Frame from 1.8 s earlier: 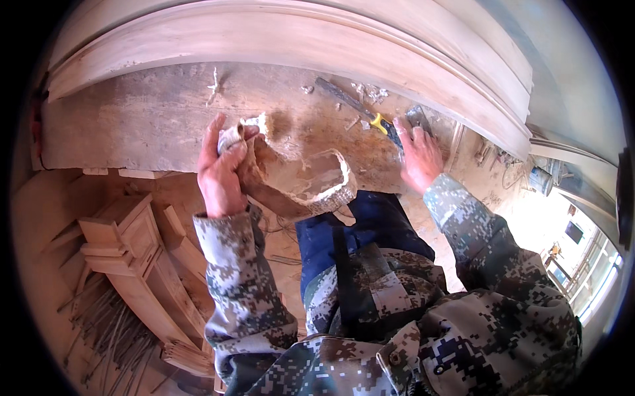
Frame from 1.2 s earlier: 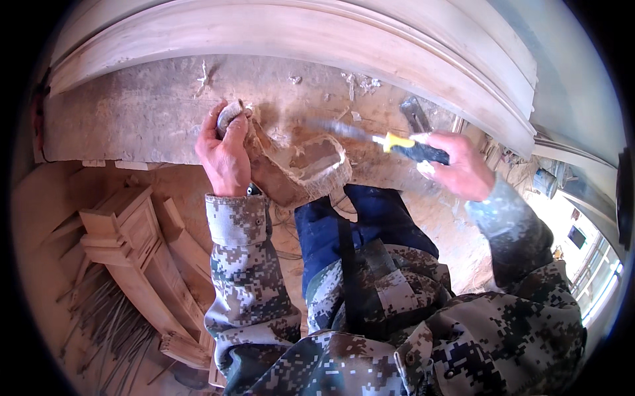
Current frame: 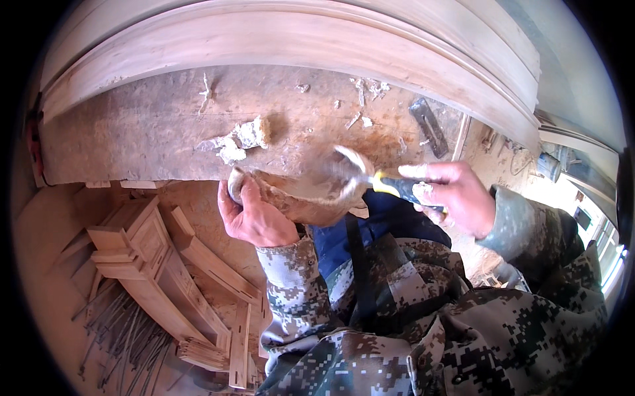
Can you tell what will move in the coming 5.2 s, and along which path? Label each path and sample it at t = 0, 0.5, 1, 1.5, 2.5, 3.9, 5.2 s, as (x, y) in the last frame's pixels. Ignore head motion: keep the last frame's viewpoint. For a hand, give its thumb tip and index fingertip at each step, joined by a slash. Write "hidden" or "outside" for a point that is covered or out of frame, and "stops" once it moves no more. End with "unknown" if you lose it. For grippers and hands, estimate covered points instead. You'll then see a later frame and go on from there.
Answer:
glue-crusted cut plastic jug: (308, 192) (332, 190) (334, 184) (334, 182) (332, 180) (349, 177) (349, 182)
chisel with black and yellow handle: (377, 182) (377, 194) (350, 208) (354, 213) (344, 206) (345, 185) (392, 189)
left hand: (243, 180)/(225, 173) (270, 204)/(256, 201) (285, 194)/(274, 188) (287, 197)/(278, 187) (294, 194)/(282, 183) (326, 212)/(316, 199) (305, 194)/(300, 183)
right hand: (418, 193)/(400, 170) (432, 210)/(402, 191) (394, 225)/(392, 222) (385, 245)/(388, 223) (381, 240)/(385, 209) (398, 232)/(395, 192) (448, 214)/(425, 188)

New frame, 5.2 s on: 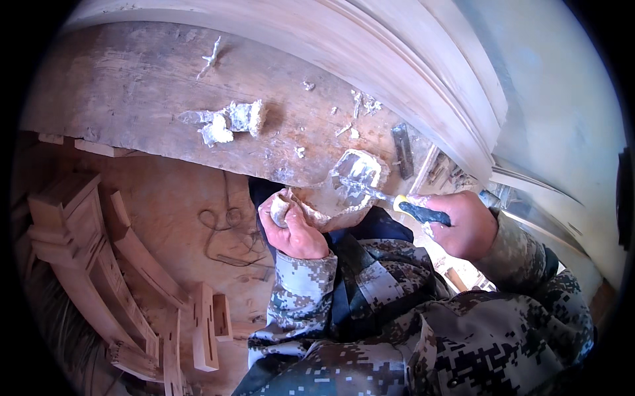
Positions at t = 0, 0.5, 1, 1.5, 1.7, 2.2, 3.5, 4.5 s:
glue-crusted cut plastic jug: (335, 196) (335, 196) (328, 195) (320, 190) (319, 184) (355, 175) (334, 179) (322, 175)
chisel with black and yellow handle: (393, 201) (381, 209) (376, 196) (409, 175) (412, 203) (425, 199) (413, 205) (397, 189)
left hand: (288, 204)/(281, 192) (288, 198)/(283, 189) (266, 196)/(266, 187) (280, 189)/(272, 181) (294, 197)/(272, 180) (344, 205)/(329, 181) (327, 213)/(323, 205) (322, 216)/(316, 202)
right hand: (433, 224)/(413, 204) (412, 235)/(402, 218) (414, 227)/(399, 201) (441, 227)/(434, 198) (450, 243)/(438, 214) (448, 241)/(436, 215) (449, 252)/(431, 222) (438, 217)/(416, 195)

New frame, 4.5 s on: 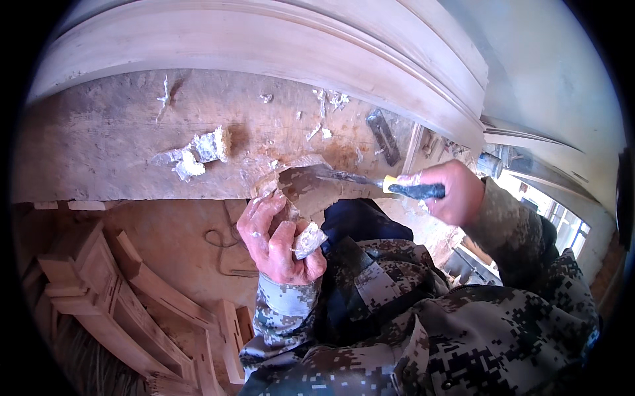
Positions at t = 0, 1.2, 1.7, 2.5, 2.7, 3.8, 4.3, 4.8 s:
glue-crusted cut plastic jug: (296, 190) (319, 208) (327, 204) (253, 169) (250, 169) (243, 174) (251, 178) (258, 161)
chisel with black and yellow handle: (380, 183) (404, 182) (412, 168) (332, 113) stops
left hand: (305, 230)/(294, 219) (300, 220)/(281, 208) (312, 222)/(296, 213) (299, 227)/(252, 236) (331, 182)/(316, 167) (314, 165)/(296, 160) (327, 168)/(313, 153) (327, 176)/(321, 179)
right hand: (430, 202)/(402, 183) (457, 193)/(429, 183) (447, 193)/(431, 173) (288, 129)/(257, 121) (278, 128)/(259, 121) (281, 128)/(266, 130) (284, 139)/(281, 138) (285, 137)/(277, 133)

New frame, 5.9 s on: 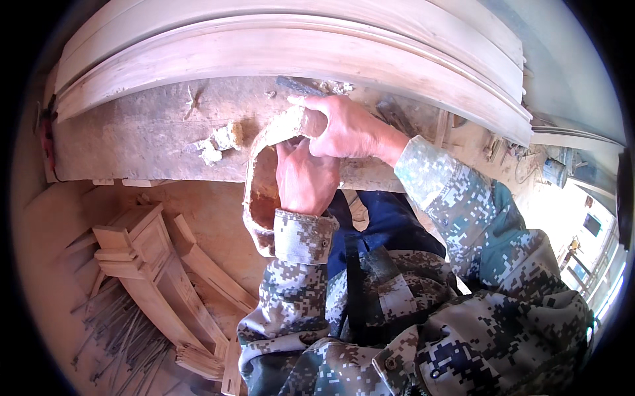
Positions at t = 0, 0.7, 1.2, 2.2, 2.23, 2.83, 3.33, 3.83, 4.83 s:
glue-crusted cut plastic jug: (266, 173) (255, 163) (263, 160) (306, 138) (308, 137) (313, 141) (308, 145) (316, 143) (315, 145)
left hand: (331, 151)/(316, 134) (325, 144)/(316, 132) (308, 141)/(302, 156) (294, 130)/(257, 96) (297, 129)/(259, 96) (293, 124)/(255, 93) (291, 123)/(260, 91) (298, 125)/(264, 92) (298, 120)/(268, 88)
right hand: (315, 144)/(293, 102) (312, 137)/(292, 97) (305, 111)/(280, 82) (312, 108)/(299, 72) (320, 103)/(313, 73) (323, 113)/(308, 114) (340, 124)/(343, 126) (327, 130)/(331, 128) (331, 124)/(330, 118)

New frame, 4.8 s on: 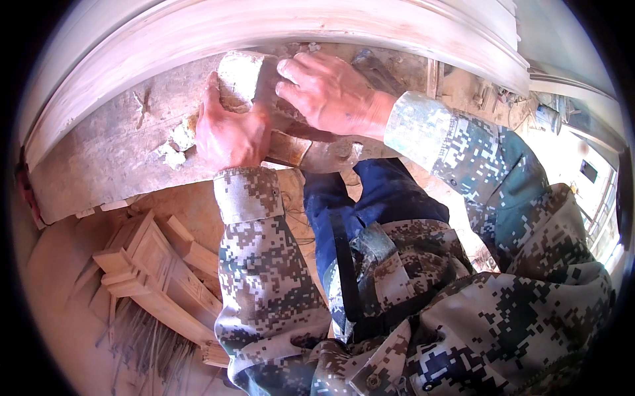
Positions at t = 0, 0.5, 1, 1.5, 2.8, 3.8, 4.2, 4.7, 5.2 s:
glue-crusted cut plastic jug: (276, 121) (271, 123) (272, 123) (272, 121) (238, 155) (248, 171) (304, 188) (316, 169) (323, 158)
chisel with black and yellow handle: (318, 73) (318, 73) (318, 73) (318, 73) (352, 114) (387, 147) (391, 200) (356, 199) (340, 207)
left hand: (252, 97)/(213, 72) (250, 102)/(213, 77) (250, 102)/(213, 77) (253, 94)/(208, 83) (226, 92)/(210, 88) (199, 179)/(187, 169) (255, 196)/(267, 180) (275, 178)/(277, 160) (281, 161)/(295, 142)
right hand: (288, 95)/(287, 88) (273, 104)/(268, 96) (265, 97)/(269, 95) (261, 95)/(258, 86) (384, 139)/(370, 111) (402, 172)/(398, 139) (425, 216)/(412, 194) (410, 212)/(392, 187) (394, 222)/(377, 196)

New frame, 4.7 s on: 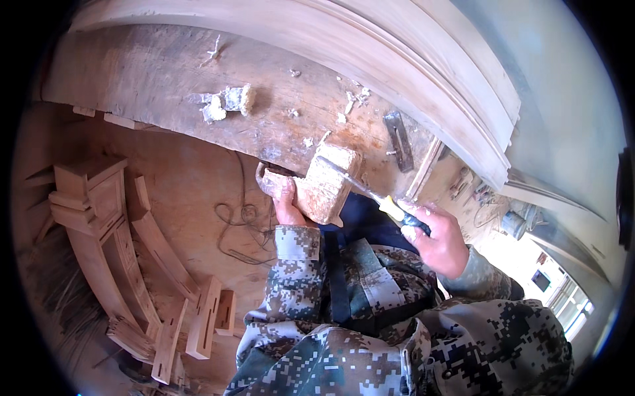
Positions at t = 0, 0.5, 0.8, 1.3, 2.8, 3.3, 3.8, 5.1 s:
glue-crusted cut plastic jug: (321, 188) (328, 183) (341, 184) (354, 180) (361, 187) (355, 182) (355, 184) (370, 186)
chisel with black and yellow handle: (378, 199) (366, 200) (371, 181) (357, 170) (380, 188) (359, 168) (365, 181) (370, 190)
left hand: (285, 180)/(288, 168) (290, 171)/(306, 161) (302, 176)/(306, 183) (313, 175)/(326, 184) (321, 176)/(334, 188) (314, 174)/(329, 186) (328, 179)/(324, 184) (332, 178)/(342, 190)
right hand: (411, 229)/(402, 204) (407, 222)/(393, 203) (414, 206)/(401, 185) (382, 188)/(366, 167) (386, 225)/(373, 180) (362, 199)/(352, 166) (366, 220)/(350, 183) (363, 236)/(352, 192)

